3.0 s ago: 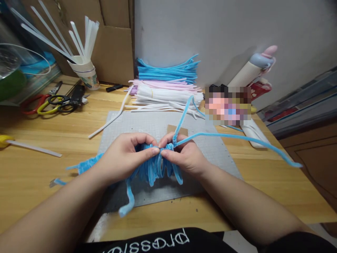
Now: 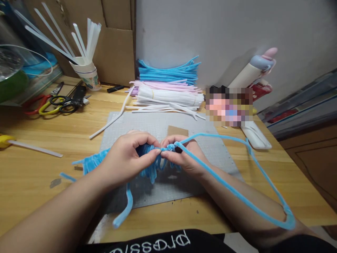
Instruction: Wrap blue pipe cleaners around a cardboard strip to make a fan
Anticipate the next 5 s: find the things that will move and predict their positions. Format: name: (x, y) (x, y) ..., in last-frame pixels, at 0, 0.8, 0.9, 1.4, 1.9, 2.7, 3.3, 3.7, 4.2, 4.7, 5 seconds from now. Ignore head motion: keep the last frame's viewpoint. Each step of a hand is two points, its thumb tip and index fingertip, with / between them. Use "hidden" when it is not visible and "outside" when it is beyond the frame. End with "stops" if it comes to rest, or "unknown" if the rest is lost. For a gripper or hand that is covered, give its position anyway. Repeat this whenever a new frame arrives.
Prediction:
looped blue pipe cleaner fan: (148, 171) (147, 165) (147, 165) (147, 167) (147, 167) (148, 166) (147, 162) (146, 168) stops
left hand: (158, 150)/(158, 151) (158, 145)/(157, 142) (159, 146)/(158, 144) (159, 146)/(158, 145) (159, 145)/(157, 145) (159, 145)/(157, 145) (158, 140)/(155, 138) (159, 146)/(157, 146) (160, 145)/(157, 147) (157, 141)/(154, 143) (160, 145)/(158, 143)
right hand: (158, 158)/(163, 150) (164, 145)/(163, 141) (163, 146)/(163, 141) (164, 146)/(164, 144) (161, 146)/(162, 145) (157, 153)/(161, 146) (165, 142)/(165, 141) (161, 145)/(165, 145) (157, 151)/(162, 148) (163, 141)/(164, 142) (163, 142)/(165, 144)

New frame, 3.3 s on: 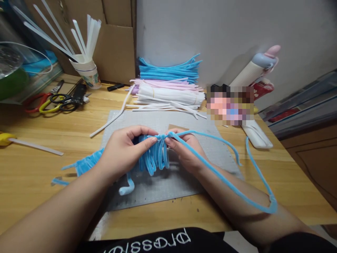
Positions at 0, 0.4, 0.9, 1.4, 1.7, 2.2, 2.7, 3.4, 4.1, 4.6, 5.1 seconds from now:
looped blue pipe cleaner fan: (147, 160) (146, 166) (146, 166) (145, 163) (144, 165) (144, 166) (143, 165) (142, 167) (141, 166) (142, 155) (143, 149)
left hand: (158, 138)/(156, 136) (159, 144)/(157, 145) (160, 144)/(157, 145) (157, 140)/(154, 141) (161, 143)/(159, 141) (161, 142)/(158, 144) (160, 143)/(159, 143) (159, 146)/(158, 147) (158, 144)/(155, 145) (157, 150)/(158, 150) (155, 147)/(157, 147)
right hand: (165, 141)/(165, 140) (162, 143)/(165, 143) (158, 150)/(162, 146) (164, 140)/(165, 140) (164, 140)/(166, 142) (163, 142)/(165, 142) (159, 147)/(160, 146) (163, 143)/(163, 142) (168, 140)/(169, 154) (162, 144)/(160, 149) (162, 149)/(160, 148)

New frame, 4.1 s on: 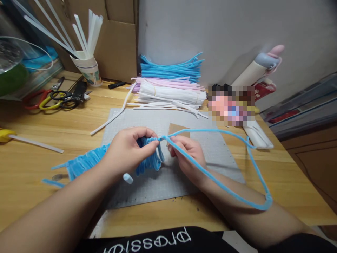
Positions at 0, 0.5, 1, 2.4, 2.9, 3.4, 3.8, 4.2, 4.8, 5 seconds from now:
looped blue pipe cleaner fan: (142, 164) (143, 153) (144, 147) (143, 164) (142, 166) (142, 166) (141, 168) (140, 169) (106, 154) (105, 154)
right hand: (170, 139)/(170, 152) (164, 142)/(162, 148) (164, 147)/(162, 146) (161, 143)/(164, 142) (162, 141)/(163, 144) (161, 145)/(163, 142) (162, 147)/(163, 145) (170, 147)/(163, 140) (161, 141)/(162, 144) (162, 142)/(163, 143)

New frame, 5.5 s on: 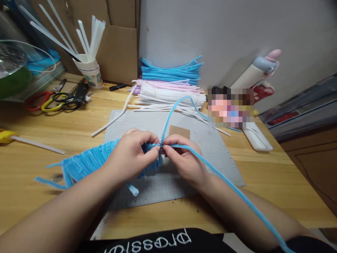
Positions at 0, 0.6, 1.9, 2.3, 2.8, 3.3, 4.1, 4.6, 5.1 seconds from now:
looped blue pipe cleaner fan: (105, 156) (96, 158) (104, 155) (132, 156) (129, 155) (131, 158) stops
small brown cardboard strip: (180, 133) (180, 133) (180, 133) (180, 133) (180, 133) (179, 139) (174, 144) (168, 146) (168, 146)
left hand: (157, 147)/(159, 149) (155, 149)/(158, 150) (157, 147)/(158, 148) (147, 132)/(144, 134) (145, 132)/(146, 126) (150, 137)/(150, 138) (149, 133)/(149, 131) (149, 134)/(148, 133) (150, 135)/(151, 134)
right hand: (163, 148)/(162, 146) (160, 149)/(159, 148) (158, 148)/(161, 146) (191, 117)/(169, 126) (246, 106)/(213, 109) (181, 145)/(183, 128) (182, 130)/(184, 129) (180, 135)/(182, 131) (179, 137)/(185, 131)

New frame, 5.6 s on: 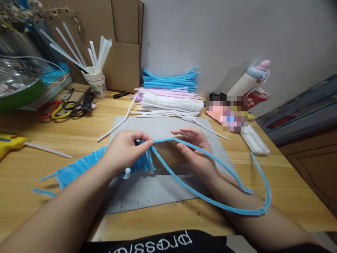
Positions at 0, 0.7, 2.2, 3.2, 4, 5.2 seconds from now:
looped blue pipe cleaner fan: (135, 164) (136, 167) (131, 158) (129, 155) (123, 185) (127, 166)
small brown cardboard strip: (168, 153) (170, 156) (161, 137) (162, 134) (172, 188) (153, 142)
left hand: (154, 141)/(149, 145) (157, 144)/(154, 148) (146, 133)/(142, 136) (144, 130)/(141, 132) (155, 164)/(155, 168) (145, 136)/(143, 141)
right hand: (179, 144)/(182, 133) (176, 144)/(174, 142) (174, 152)/(178, 163) (154, 158)/(151, 167) (154, 155)/(161, 162) (153, 144)/(151, 146)

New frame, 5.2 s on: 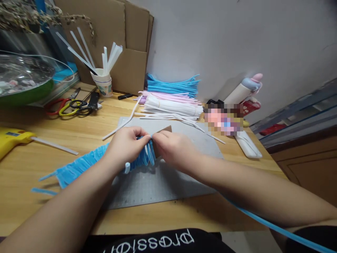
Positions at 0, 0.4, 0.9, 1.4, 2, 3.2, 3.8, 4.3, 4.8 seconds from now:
looped blue pipe cleaner fan: (134, 162) (130, 159) (129, 154) (130, 184) (115, 157) (131, 156) (131, 157) (131, 159) (130, 180)
small brown cardboard strip: (161, 141) (163, 132) (167, 132) (178, 180) (169, 173) (166, 133) (168, 136) (170, 140) (179, 181)
left hand: (152, 136)/(149, 140) (147, 128)/(144, 133) (148, 128)/(145, 131) (164, 162)/(163, 165) (160, 157)/(160, 161) (149, 129)/(146, 131) (149, 128)/(146, 131) (151, 131)/(147, 134) (165, 158)/(161, 163)
right hand: (159, 143)/(157, 146) (162, 155)/(159, 156) (161, 157)/(166, 162) unknown

